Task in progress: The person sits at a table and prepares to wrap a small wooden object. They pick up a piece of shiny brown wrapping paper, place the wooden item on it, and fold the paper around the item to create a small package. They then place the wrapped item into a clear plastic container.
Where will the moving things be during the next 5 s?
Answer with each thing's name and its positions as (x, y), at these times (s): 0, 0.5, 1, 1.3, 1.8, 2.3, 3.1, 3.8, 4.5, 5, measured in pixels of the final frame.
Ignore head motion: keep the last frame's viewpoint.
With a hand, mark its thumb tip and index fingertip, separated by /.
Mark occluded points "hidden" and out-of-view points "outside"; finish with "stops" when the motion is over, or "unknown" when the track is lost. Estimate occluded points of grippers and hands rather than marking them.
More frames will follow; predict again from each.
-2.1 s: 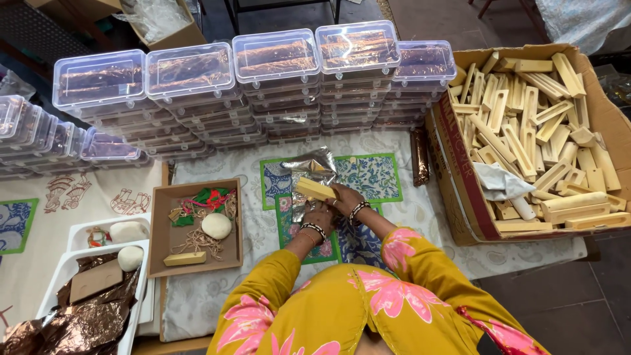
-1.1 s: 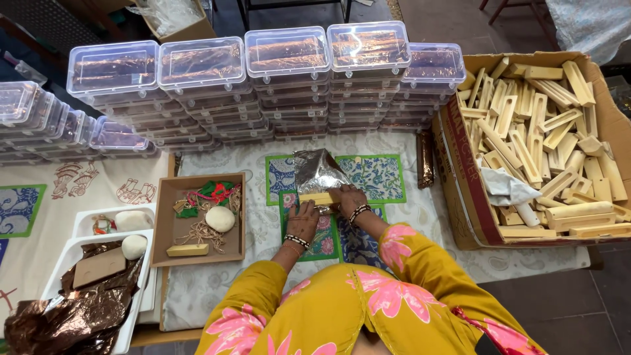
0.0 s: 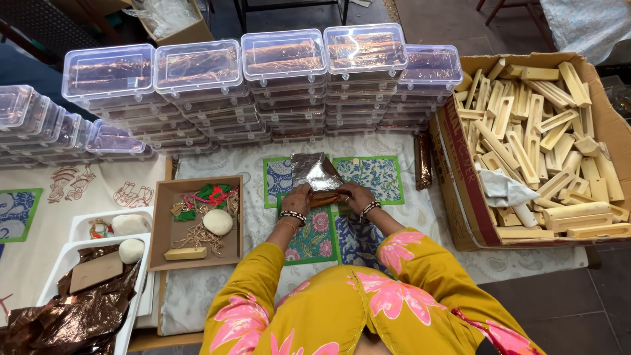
left hand: (308, 195)/(309, 191) (315, 198)/(318, 193) (318, 206)/(318, 193) (317, 206)/(317, 191) (318, 206)/(318, 191) (313, 208)/(318, 190) (313, 209)/(319, 193) (315, 209)/(317, 194) (311, 207)/(312, 192) (310, 194)/(311, 187)
right hand: (340, 197)/(337, 188) (338, 195)/(338, 189) (340, 192)/(340, 189) (342, 189)/(344, 189) (343, 192)/(344, 189) (346, 185)/(348, 179) (328, 188)/(331, 185) (341, 177)/(344, 169) (334, 203)/(328, 189) (331, 191)/(329, 184)

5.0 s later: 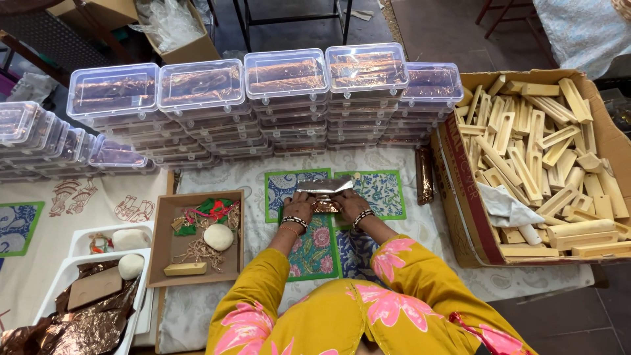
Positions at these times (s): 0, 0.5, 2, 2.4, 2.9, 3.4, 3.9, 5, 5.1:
right hand: (334, 203)/(332, 196) (341, 203)/(341, 195) (341, 208)/(334, 198) (346, 209)/(336, 196) (340, 198)/(338, 192) (341, 208)/(343, 196) (341, 202)/(341, 197) (342, 197)/(343, 194) (342, 196)/(343, 194)

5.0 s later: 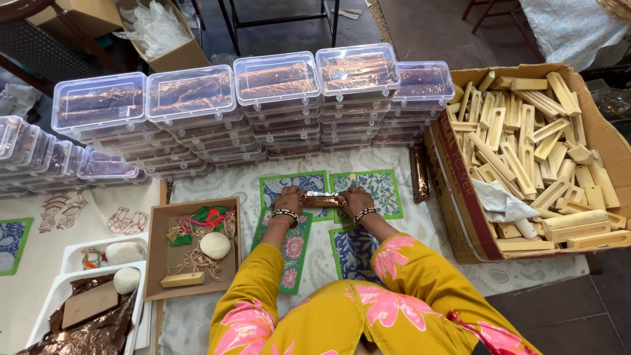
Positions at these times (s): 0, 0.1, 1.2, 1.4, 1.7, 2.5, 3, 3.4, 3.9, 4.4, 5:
shiny brown foil wrapper: (322, 200) (322, 200) (323, 203) (322, 203) (321, 200) (327, 190) (322, 192) (328, 206) (335, 209) (357, 217) (414, 170)
left hand: (301, 203)/(305, 193) (301, 201)/(306, 192) (307, 209)/(307, 195) (305, 208)/(306, 194) (305, 207)/(303, 190) (297, 219)/(288, 207) (295, 192)/(297, 176) (307, 198)/(305, 173) (315, 199)/(311, 191) (303, 223)/(301, 215) (282, 252)/(278, 244)
right hand: (338, 198)/(338, 195) (338, 197)/(339, 195) (343, 205)/(337, 195) (341, 205)/(336, 191) (338, 211)/(334, 192) (339, 202)/(338, 194) (345, 198)/(332, 201) (352, 209)/(336, 210) (356, 230)/(353, 205) (377, 232)/(376, 215) (418, 187)/(426, 180)

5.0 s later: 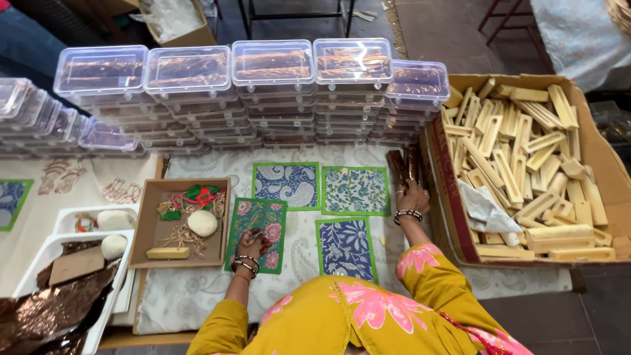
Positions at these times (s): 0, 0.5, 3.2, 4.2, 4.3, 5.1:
clear plastic container: hidden hidden outside (295, 216) (300, 212) (349, 236)
white wiping cloth: (487, 211) (487, 211) (487, 211) (472, 194) (474, 189) (339, 204)
left hand: (262, 236)/(259, 228) (263, 236)/(262, 230) (19, 344)/outside (284, 228)/(283, 220) (290, 226)/(288, 214) (347, 236)/(338, 220)
right hand: (400, 186)/(408, 179) (394, 194)/(406, 189) (386, 197)/(394, 185) (481, 218)/(478, 207) (493, 210)/(490, 201) (355, 209)/(349, 189)

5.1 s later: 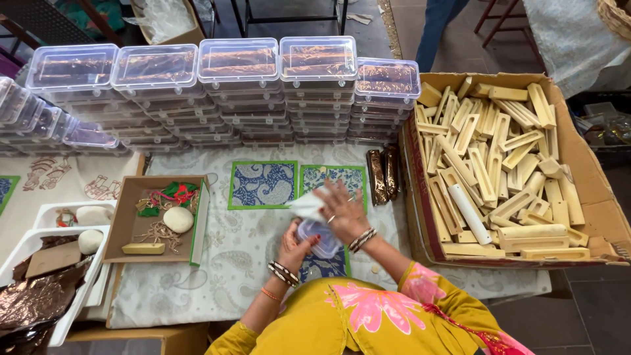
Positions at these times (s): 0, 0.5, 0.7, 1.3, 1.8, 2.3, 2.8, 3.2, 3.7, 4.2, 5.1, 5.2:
clear plastic container: (319, 237) (311, 237) (315, 227) (305, 222) (274, 205) (270, 214) (270, 241) (267, 221) (258, 207) (273, 225) (268, 214) (271, 207)
white wiping cloth: (311, 205) (293, 197) (313, 193) (302, 183) (288, 192) (290, 205) (267, 212) (276, 207) (284, 202) (267, 192) (244, 193) (249, 187)
left hand: (316, 237)/(310, 220) (310, 237)/(306, 222) (307, 239)/(302, 211) (292, 227)/(290, 212) (270, 206)/(267, 197) (260, 210)/(259, 192) (267, 222)/(268, 210) (249, 206)/(243, 201) (244, 205)/(243, 195) (261, 219)/(263, 205) (265, 208)/(267, 200) (268, 210)/(260, 196)
right hand: (322, 210)/(316, 190) (311, 215)/(304, 197) (328, 187)/(323, 192) (326, 189)/(317, 189) (293, 208)/(297, 197) (299, 208)/(294, 208) (277, 210)/(274, 200) (289, 207)/(282, 206) (299, 208)/(296, 199) (300, 192)/(285, 188) (244, 226)/(242, 201) (248, 215)/(249, 191)

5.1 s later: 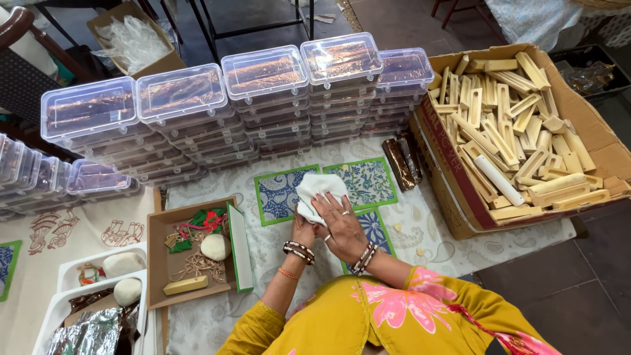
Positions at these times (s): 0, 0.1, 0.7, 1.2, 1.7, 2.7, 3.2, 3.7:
clear plastic container: (317, 215) (320, 207) (309, 193) (326, 207) (332, 186) (337, 182) (313, 194) (189, 225)
white wiping cloth: (319, 191) (319, 185) (325, 180) (329, 178) (303, 182) (327, 140) (331, 162) (346, 213)
left hand: (314, 209)/(311, 202) (319, 210)/(306, 199) (301, 196)/(298, 192) (311, 200)/(295, 179) (313, 198)/(304, 181) (310, 182)/(302, 165) (294, 194)/(280, 184) (177, 238)/(161, 243)
right hand: (318, 225)/(313, 201) (317, 215)/(313, 191) (331, 191)/(326, 187) (338, 185)/(336, 182) (312, 211)/(311, 186) (362, 143)/(341, 145) (347, 174)/(338, 177) (358, 210)/(358, 218)

